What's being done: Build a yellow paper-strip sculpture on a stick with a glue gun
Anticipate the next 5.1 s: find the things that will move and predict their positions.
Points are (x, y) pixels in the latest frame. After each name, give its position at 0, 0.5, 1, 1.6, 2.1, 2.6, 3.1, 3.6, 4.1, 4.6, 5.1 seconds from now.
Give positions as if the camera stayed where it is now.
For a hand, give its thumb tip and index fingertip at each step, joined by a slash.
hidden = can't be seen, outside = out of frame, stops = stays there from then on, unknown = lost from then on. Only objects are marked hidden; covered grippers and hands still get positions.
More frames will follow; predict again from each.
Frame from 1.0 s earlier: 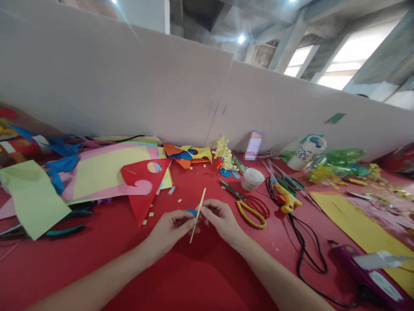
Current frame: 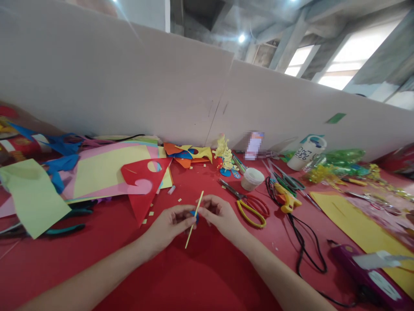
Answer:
thin wooden stick: (195, 219) (189, 209) (183, 199) (182, 201) (187, 204) (187, 203) (186, 203) (187, 203) (184, 220) (207, 207) (198, 206)
yellow-handled scissors: (245, 206) (241, 202) (238, 202) (220, 221) (219, 224) (219, 224) (219, 223) (218, 223) (227, 199) stops
left hand: (198, 220)/(200, 214) (190, 208)/(191, 201) (185, 200)/(187, 200) (186, 198)/(186, 206) (189, 203)/(187, 211) (188, 203)/(188, 211) (189, 202)/(187, 210) (188, 201)/(185, 208) (189, 203)/(189, 204) (191, 207)/(188, 209) (188, 228)/(192, 216)
right hand: (200, 206)/(200, 204) (251, 206)/(250, 203) (228, 198)/(234, 201) (204, 226)/(219, 226) (203, 232)/(219, 229) (204, 230)/(220, 230) (204, 230)/(219, 229) (203, 230)/(219, 231) (228, 199)/(232, 197) (199, 211)/(196, 205) (195, 210)/(192, 210)

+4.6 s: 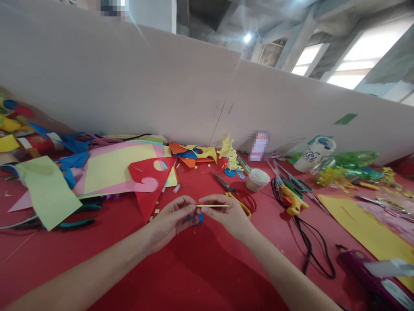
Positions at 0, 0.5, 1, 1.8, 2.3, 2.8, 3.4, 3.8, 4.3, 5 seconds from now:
thin wooden stick: (212, 206) (203, 205) (201, 207) (190, 200) (191, 197) (188, 195) (189, 192) stops
yellow glue gun: (293, 201) (293, 201) (293, 201) (289, 195) (292, 198) (311, 173) (215, 204) (215, 205) (213, 207) (253, 187)
left hand: (197, 205)/(193, 207) (193, 227)/(197, 215) (195, 225)/(197, 214) (190, 209)/(192, 210) stops
right hand: (204, 210)/(201, 203) (199, 209)/(197, 208) (199, 213)/(196, 213) (282, 191)/(289, 194) (286, 199)/(299, 209) (290, 181)/(290, 182) (213, 213)/(229, 221) (214, 217)/(216, 217) (212, 218)/(218, 221) (250, 201)/(252, 203)

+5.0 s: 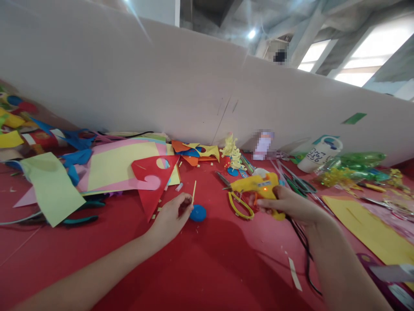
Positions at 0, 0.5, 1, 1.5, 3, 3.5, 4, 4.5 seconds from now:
thin wooden stick: (194, 193) (194, 192) (194, 193) (195, 198) (205, 199) (204, 199) (202, 200) (200, 200)
yellow glue gun: (258, 187) (315, 199) (293, 202) stops
left hand: (192, 206)/(193, 206) (192, 205)/(193, 205) (192, 205)/(193, 204) (194, 206)/(195, 207) (200, 237)/(205, 221) stops
right hand: (255, 201)/(256, 203) (309, 195)/(308, 201) (290, 187)/(305, 200) (196, 212)/(196, 210) (202, 206)/(198, 208) stops

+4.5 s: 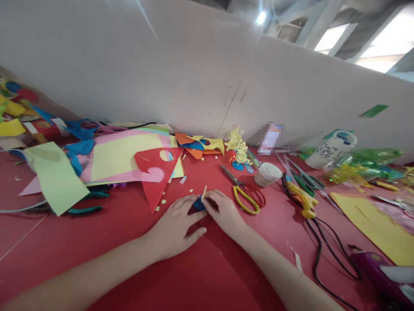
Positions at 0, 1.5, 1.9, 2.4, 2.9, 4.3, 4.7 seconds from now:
left hand: (204, 230)/(209, 214) (203, 230)/(209, 214) (202, 231)/(207, 214) (201, 234)/(204, 210) (201, 230)/(203, 204) (200, 228)/(205, 215) (199, 229)/(204, 214)

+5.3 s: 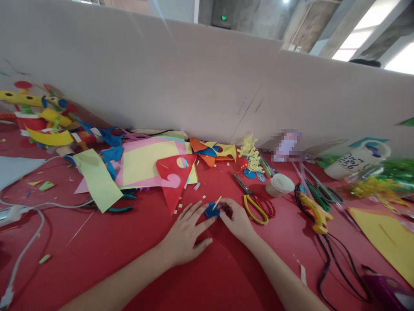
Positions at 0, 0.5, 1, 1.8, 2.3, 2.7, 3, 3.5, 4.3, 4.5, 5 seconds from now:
thin wooden stick: (217, 203) (199, 215) (190, 212) (191, 210) (206, 211) stops
left hand: (210, 238)/(217, 219) (194, 247)/(202, 228) (196, 252)/(204, 231) (197, 253)/(205, 232) (196, 253)/(206, 231) stops
right hand: (222, 210)/(217, 205) (204, 222)/(198, 215) (198, 221)/(195, 215) (198, 218)/(194, 212) (205, 217)/(204, 215) (207, 219)/(204, 219) stops

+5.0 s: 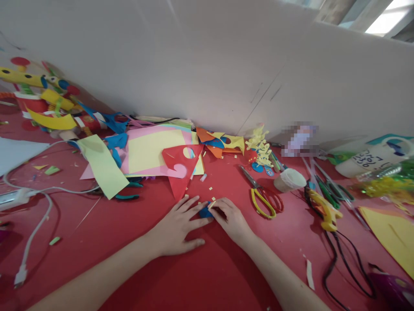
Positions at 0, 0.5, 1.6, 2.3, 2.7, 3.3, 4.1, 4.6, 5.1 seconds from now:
right hand: (211, 210)/(208, 210) (211, 210)/(208, 209) (212, 208)/(208, 209) (211, 208)/(208, 208) (211, 208)/(208, 209) (211, 208)/(208, 209) (213, 209)/(210, 204) (217, 206)/(213, 204) (219, 205)/(214, 201)

